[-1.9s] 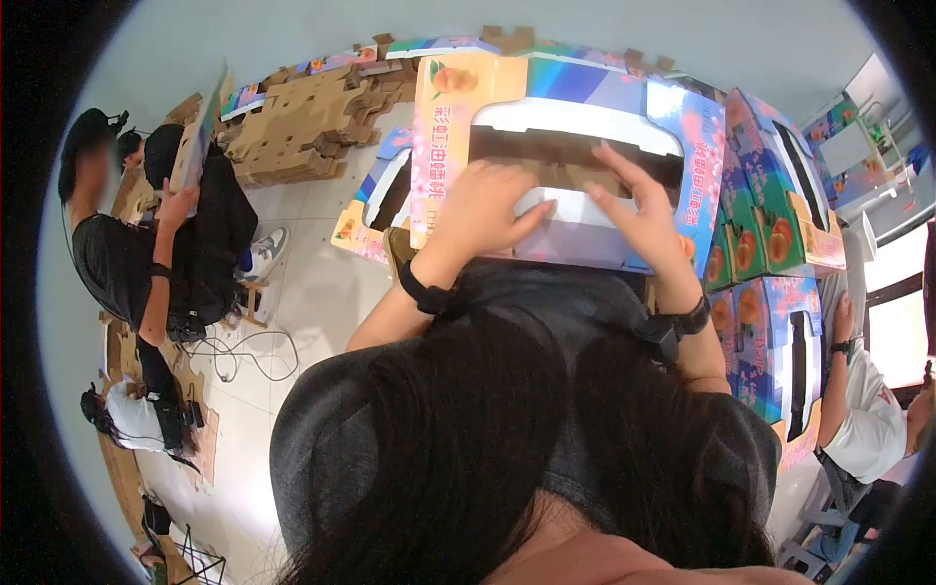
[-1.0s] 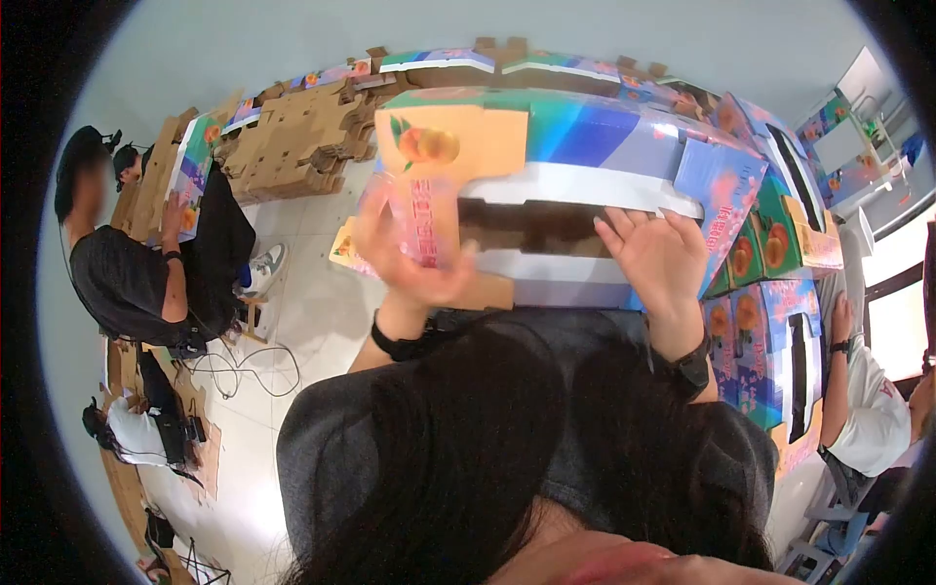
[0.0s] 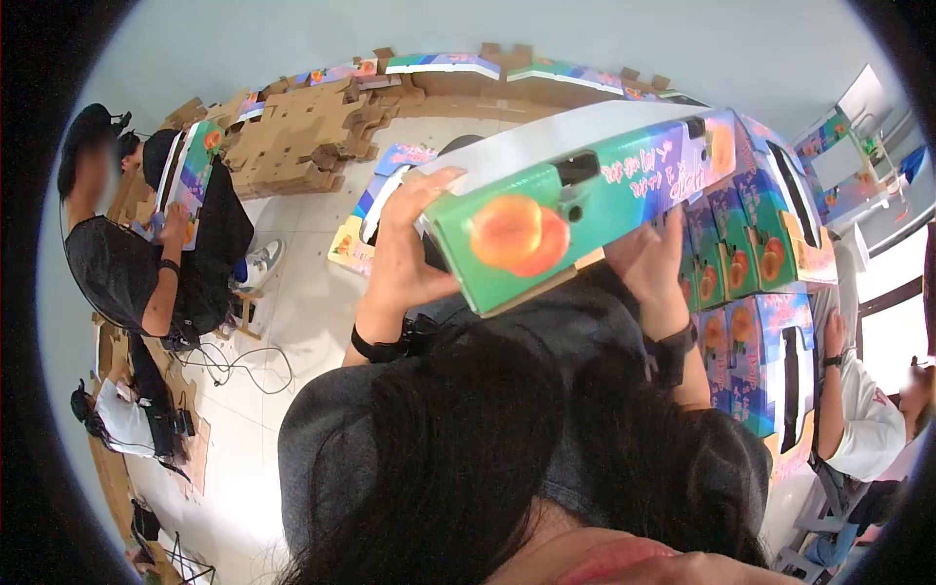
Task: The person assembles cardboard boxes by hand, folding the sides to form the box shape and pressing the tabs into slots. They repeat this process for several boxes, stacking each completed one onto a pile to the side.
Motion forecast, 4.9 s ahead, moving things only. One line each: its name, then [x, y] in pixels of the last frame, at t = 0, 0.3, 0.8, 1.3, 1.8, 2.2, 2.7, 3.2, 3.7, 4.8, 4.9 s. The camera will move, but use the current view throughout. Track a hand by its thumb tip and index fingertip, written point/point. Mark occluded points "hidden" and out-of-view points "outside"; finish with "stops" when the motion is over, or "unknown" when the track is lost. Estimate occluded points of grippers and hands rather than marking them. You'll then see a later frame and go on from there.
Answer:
colorful peach-print cardboard box: [578, 197] [582, 198] [574, 197] [691, 142] [617, 111] [559, 169] [558, 173] [605, 128] [788, 170] [777, 196] [777, 196]
left hand: [487, 261]/[445, 186] [493, 263]/[457, 188] [526, 322]/[527, 211] [510, 293]/[511, 199] [454, 265]/[398, 186] [537, 249]/[531, 210] [545, 232]/[527, 212] [483, 226]/[458, 186] [384, 198]/[378, 192] [391, 200]/[386, 190] [382, 211]/[379, 203]
right hand: [683, 193]/[607, 173] [616, 233]/[568, 204] [642, 222]/[586, 213] [650, 241]/[637, 193] [648, 241]/[677, 172] [608, 268]/[606, 209] [589, 257]/[615, 199] [634, 244]/[649, 173] [773, 189]/[804, 176] [564, 179]/[582, 168] [564, 180]/[580, 170]

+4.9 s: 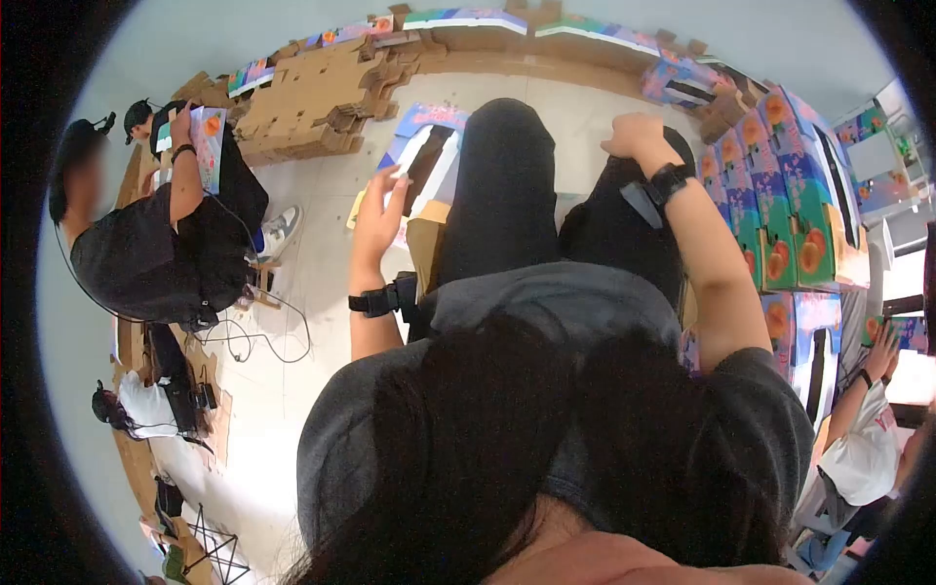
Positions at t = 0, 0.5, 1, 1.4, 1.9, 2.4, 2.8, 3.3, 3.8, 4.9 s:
colorful peach-print cardboard box: [418, 167] [420, 164] [421, 163] [370, 112] [542, 39] [640, 137] [637, 142] [631, 160] [640, 162] [654, 200]
left hand: [404, 183]/[401, 173] [421, 207]/[414, 187] [429, 189]/[417, 199] [357, 140]/[354, 149] [461, 68]/[447, 55] [566, 137]/[573, 115] [616, 195]/[605, 153] [607, 242]/[598, 198] [620, 285]/[667, 254] [619, 140]/[601, 73]
right hand: [604, 148]/[620, 138] [606, 158]/[610, 142] [614, 155]/[618, 143] [616, 156]/[618, 143] [714, 180]/[719, 161] [654, 201]/[681, 173] [648, 213]/[676, 185] [754, 187]/[797, 159] [752, 182]/[775, 171] [754, 258]/[772, 220]

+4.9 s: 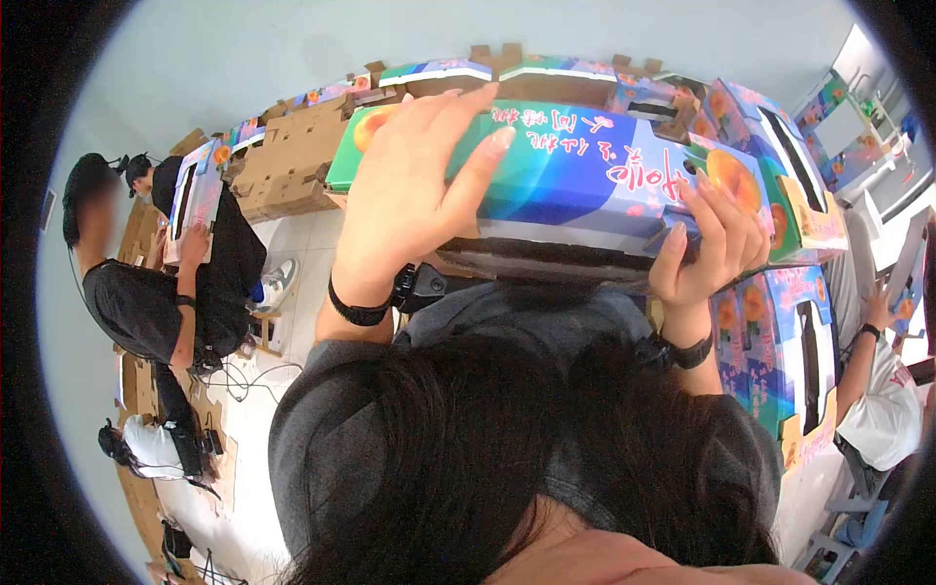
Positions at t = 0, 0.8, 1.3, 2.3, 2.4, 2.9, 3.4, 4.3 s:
colorful peach-print cardboard box: [553, 187] [551, 186] [550, 185] [555, 182] [556, 182] [554, 175] [553, 144] [552, 150]
left hand: [503, 143]/[490, 98] [487, 126]/[498, 86] [491, 131]/[493, 94] [368, 331]/[337, 219] [437, 312]/[412, 236] [551, 238]/[541, 201] [561, 153]/[532, 157] [559, 171]/[522, 172]
right hand: [671, 222]/[681, 183] [659, 212]/[676, 183] [656, 212]/[675, 187] [671, 190]/[686, 170] [670, 172]/[683, 153] [665, 123]/[677, 109] [590, 182]/[607, 158] [589, 195]/[607, 172]

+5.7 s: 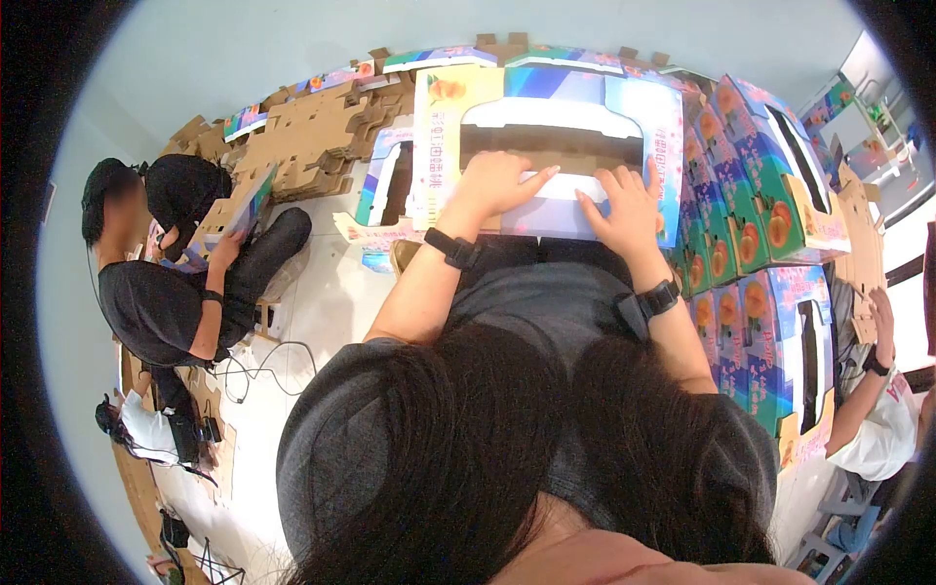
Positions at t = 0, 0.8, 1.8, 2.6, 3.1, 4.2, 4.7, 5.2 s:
colorful peach-print cardboard box: [550, 151] [555, 179] [551, 177] [551, 176] [544, 186] [587, 188] [804, 68] [781, 166]
left hand: [556, 173]/[521, 181] [557, 204]/[526, 210] [557, 193]/[525, 197] [555, 195]/[525, 197] [416, 180]/[376, 146] [508, 273]/[474, 182] [510, 255]/[444, 142] [465, 211]/[419, 137]
right hand: [582, 194]/[598, 175] [587, 216]/[608, 208] [594, 204]/[603, 195] [592, 206]/[603, 194] [598, 220]/[614, 211] [702, 173]/[651, 153] [758, 97]/[788, 58] [764, 168]/[777, 143]

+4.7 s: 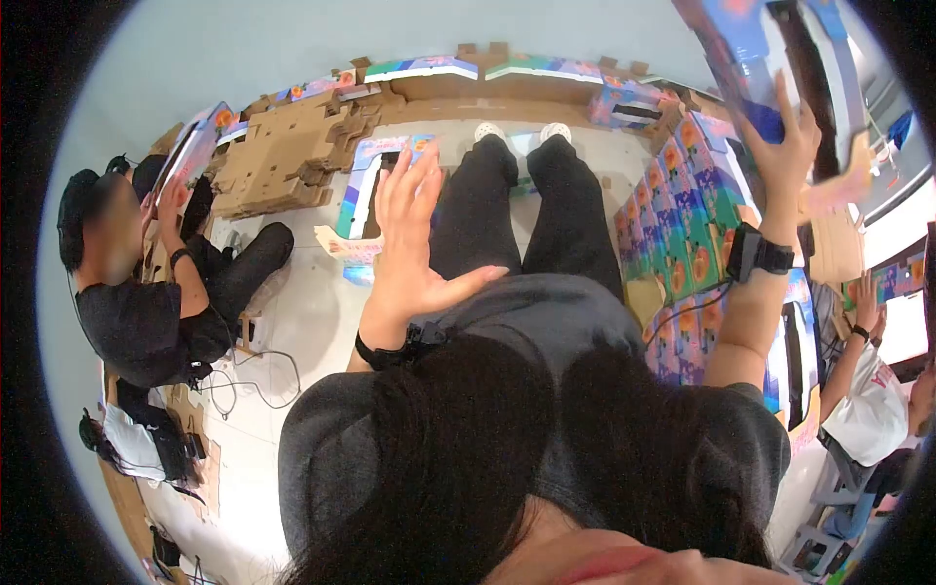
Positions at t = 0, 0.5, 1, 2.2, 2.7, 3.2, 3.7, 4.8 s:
colorful peach-print cardboard box: [790, 80] [762, 173] [772, 177] stops
colorful peach-print cardboard box: [373, 197] [373, 197] [373, 197] [362, 170] [336, 102] [413, 99] [476, 93] [551, 178]
left hand: [502, 269]/[439, 156] [455, 225]/[410, 149] [370, 223]/[362, 209] [333, 160]/[333, 156] [309, 99]/[311, 89] [535, 157]/[570, 170] [494, 228]/[518, 251] [404, 99]/[410, 155]
right hand: [743, 109]/[774, 71] [744, 176]/[758, 150] [609, 195]/[611, 191] [621, 231]/[621, 228] [592, 218]/[601, 179] [433, 257]/[452, 182] [524, 166]/[568, 114] [589, 252]/[600, 178]

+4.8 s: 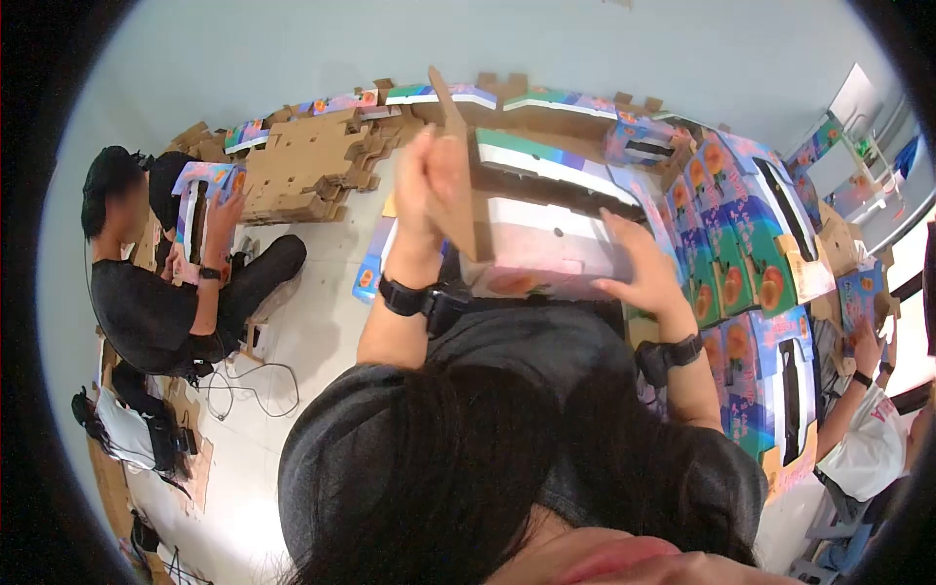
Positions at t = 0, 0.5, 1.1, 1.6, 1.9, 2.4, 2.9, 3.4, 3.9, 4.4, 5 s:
colorful peach-print cardboard box: [559, 216] [548, 229] [554, 239] [551, 239] [552, 241] [551, 246] [549, 249] [547, 252] [548, 254] [543, 255] [551, 243]
left hand: [426, 132]/[429, 185] [468, 219]/[446, 246] [440, 164]/[427, 99] [450, 128]/[463, 128] [488, 166]/[482, 154] [490, 175]/[480, 153] [463, 180]/[460, 185] [465, 187]/[467, 195] [457, 187]/[465, 195] [460, 193]/[464, 202] [396, 213]/[422, 210]
right hand: [593, 287]/[607, 216] [593, 282]/[608, 252] [584, 287]/[603, 261] [584, 286]/[603, 260] [584, 283]/[602, 259] [585, 280]/[602, 259] [584, 282]/[598, 263] [585, 273]/[598, 254] [579, 300]/[595, 255] [578, 314]/[586, 251] [578, 325]/[594, 253]

